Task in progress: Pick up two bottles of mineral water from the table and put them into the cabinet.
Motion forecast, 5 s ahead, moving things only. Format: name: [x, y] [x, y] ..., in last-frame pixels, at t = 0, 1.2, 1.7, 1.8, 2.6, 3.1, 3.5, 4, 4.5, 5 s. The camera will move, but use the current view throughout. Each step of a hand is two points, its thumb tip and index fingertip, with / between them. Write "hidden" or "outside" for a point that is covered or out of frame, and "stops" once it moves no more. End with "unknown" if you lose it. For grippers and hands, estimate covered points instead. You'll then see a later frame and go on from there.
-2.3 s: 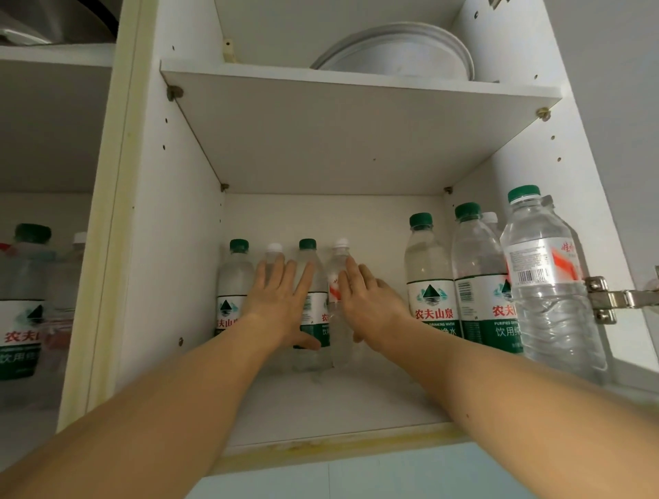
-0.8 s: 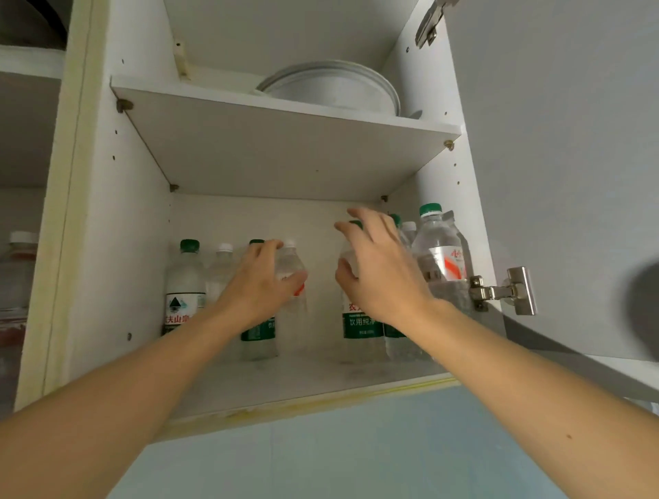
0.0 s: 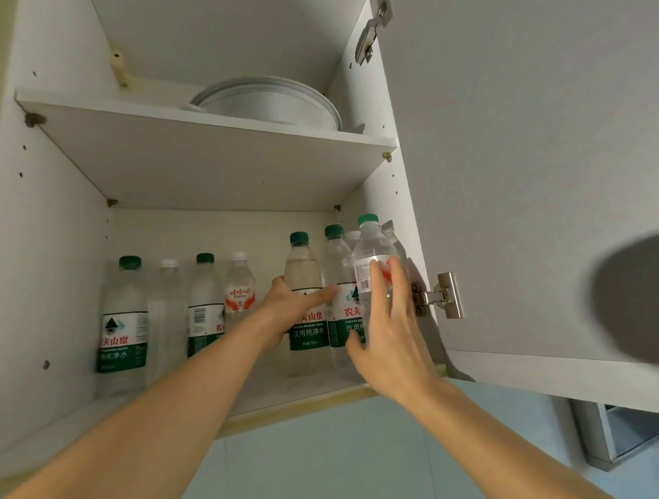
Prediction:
green-label water bottle: [306, 305] [204, 314] [120, 326] stops
red-label bottle with green cap: [376, 280] [316, 298] [314, 298] [315, 298] [307, 299] [279, 300] [272, 305] stops
green-label water bottle: [342, 296] [342, 296] [342, 296] [342, 296] [342, 296] [312, 303] [302, 305] [303, 305] [302, 305] [298, 305]
left hand: [340, 290]/[305, 282] [242, 302]/[229, 298] [170, 305]/[100, 256] [187, 293]/[135, 233] [320, 313]/[283, 239] [290, 318]/[262, 247] [279, 322]/[259, 256] [287, 318]/[280, 262] [284, 336]/[276, 266] [283, 332]/[275, 266]
right hand: [349, 333]/[375, 261] [300, 341]/[318, 296] [299, 340]/[318, 292] [300, 339]/[317, 292] [334, 329]/[332, 292] [321, 332]/[331, 298] [306, 330]/[324, 300] [307, 326]/[320, 301] [308, 331]/[317, 303] [310, 328]/[310, 317]

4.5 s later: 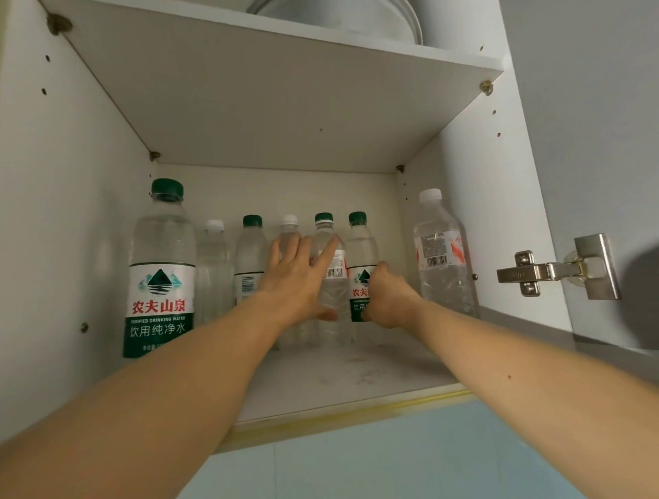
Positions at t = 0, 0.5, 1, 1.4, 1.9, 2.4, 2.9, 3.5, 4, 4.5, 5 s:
red-label bottle with white cap: [443, 261] [443, 261] [443, 261] [443, 261] [440, 267] [405, 271] [394, 274] [391, 275] [391, 266] [391, 266] hidden
left hand: [341, 313]/[332, 231] [339, 308]/[330, 233] [335, 307]/[330, 234] [340, 267]/[326, 207] [224, 277]/[173, 203] [203, 275]/[167, 206] [229, 283]/[213, 227] [229, 287]/[215, 239] [224, 286]/[207, 233] outside unknown
right hand: [368, 309]/[378, 277] [369, 306]/[369, 294] [371, 305]/[368, 295] [386, 263]/[377, 234] [456, 303]/[455, 247] [408, 313]/[423, 267] [401, 310]/[407, 275] [398, 312]/[393, 292] [370, 280]/[375, 255] outside unknown

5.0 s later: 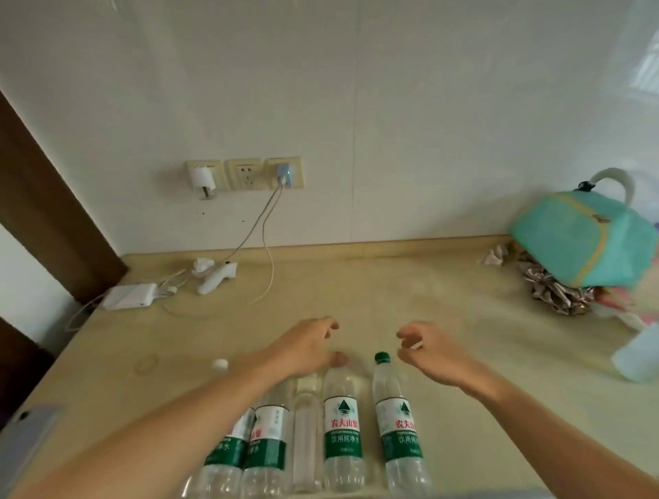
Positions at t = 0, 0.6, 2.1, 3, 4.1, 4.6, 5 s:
green-label water bottle: [342, 427] [361, 425] [348, 358] [341, 221] outside outside outside
green-label water bottle: [397, 425] [394, 421] [409, 352] [414, 235] outside outside outside
left hand: [353, 361]/[339, 323] [383, 384]/[348, 347] [367, 373]/[341, 332] [369, 247]/[335, 214] outside outside outside
right hand: [399, 351]/[398, 337] [390, 381]/[402, 362] [395, 363]/[423, 327] [392, 271]/[412, 239] outside outside outside

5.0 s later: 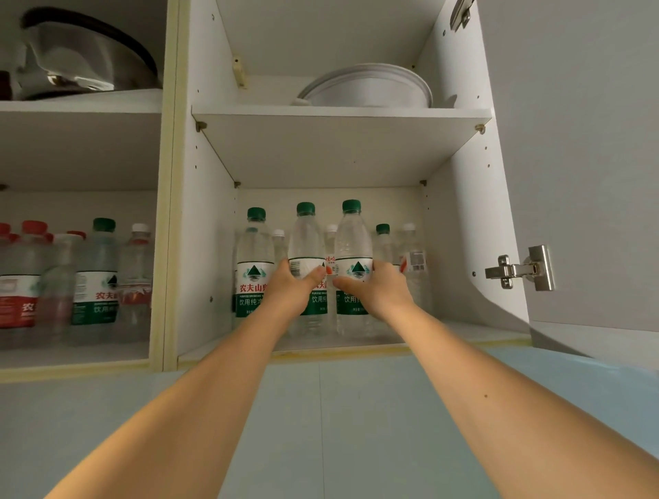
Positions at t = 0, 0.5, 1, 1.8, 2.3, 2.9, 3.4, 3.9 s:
left hand: [323, 262]/[299, 256] [301, 265]/[289, 258] outside unknown
right hand: [333, 275]/[352, 276] [349, 296]/[349, 271] outside unknown

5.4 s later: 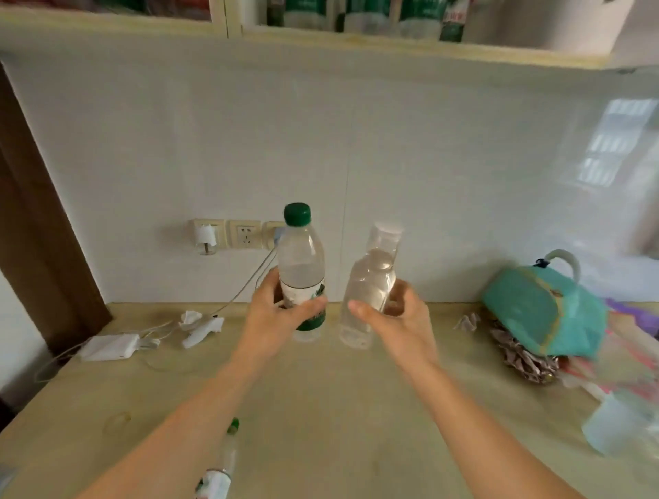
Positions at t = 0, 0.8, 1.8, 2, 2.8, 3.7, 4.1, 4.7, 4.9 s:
green-label water bottle: [302, 273] outside outside outside outside outside stops
clear unlabeled bottle: [370, 287] outside outside outside outside outside stops
white-capped Wahaha bottle: [168, 486] [168, 486] [168, 486] [168, 486] [168, 486] [168, 486] [168, 486] [198, 493] [247, 477]
green-label bottle with yellow neck ring: [218, 468] [218, 468] [218, 468] [218, 468] [218, 468] [218, 468] [218, 468] [240, 487] [286, 475]
left hand: [325, 302]/[304, 271] outside outside outside [442, 9]/[420, 6] [249, 151]/[254, 175] [170, 409]/[165, 416] [211, 493]/[202, 472] [256, 489]/[249, 461]
right hand: [351, 303]/[372, 288] outside outside outside [474, 12]/outside [325, 212]/[321, 204] [236, 416]/[239, 405] [236, 485]/[262, 450] [280, 472]/[304, 439]

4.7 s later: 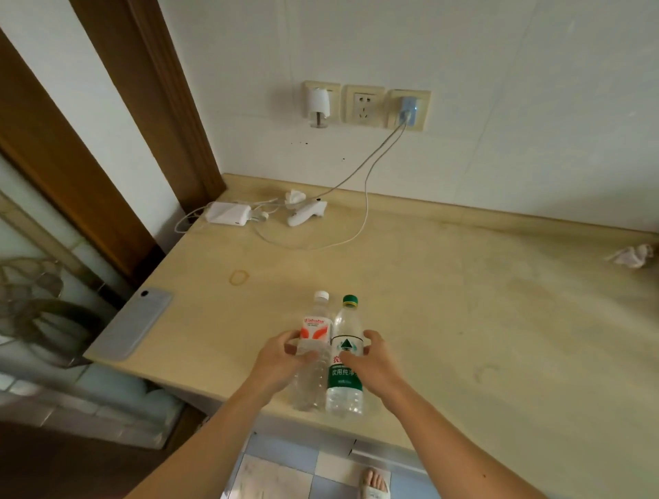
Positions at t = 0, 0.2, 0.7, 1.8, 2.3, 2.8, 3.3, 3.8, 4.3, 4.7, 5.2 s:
white-capped Wahaha bottle: [312, 351] [358, 350] [378, 344] [358, 260] [355, 272] [361, 221] hidden hidden hidden hidden hidden
green-label bottle with yellow neck ring: [346, 356] [391, 357] [413, 350] [410, 266] [408, 271] [425, 224] hidden hidden hidden hidden hidden
left hand: [321, 353]/[312, 334] [360, 361]/[354, 337] [385, 321]/[365, 307] [369, 293]/[359, 254] [364, 314]/[356, 284] [379, 254]/[370, 239] outside unknown
right hand: [342, 353]/[364, 330] [382, 354]/[405, 332] [395, 331]/[411, 315] [397, 288]/[420, 256] [388, 302]/[407, 282] [402, 264]/[427, 245] outside unknown

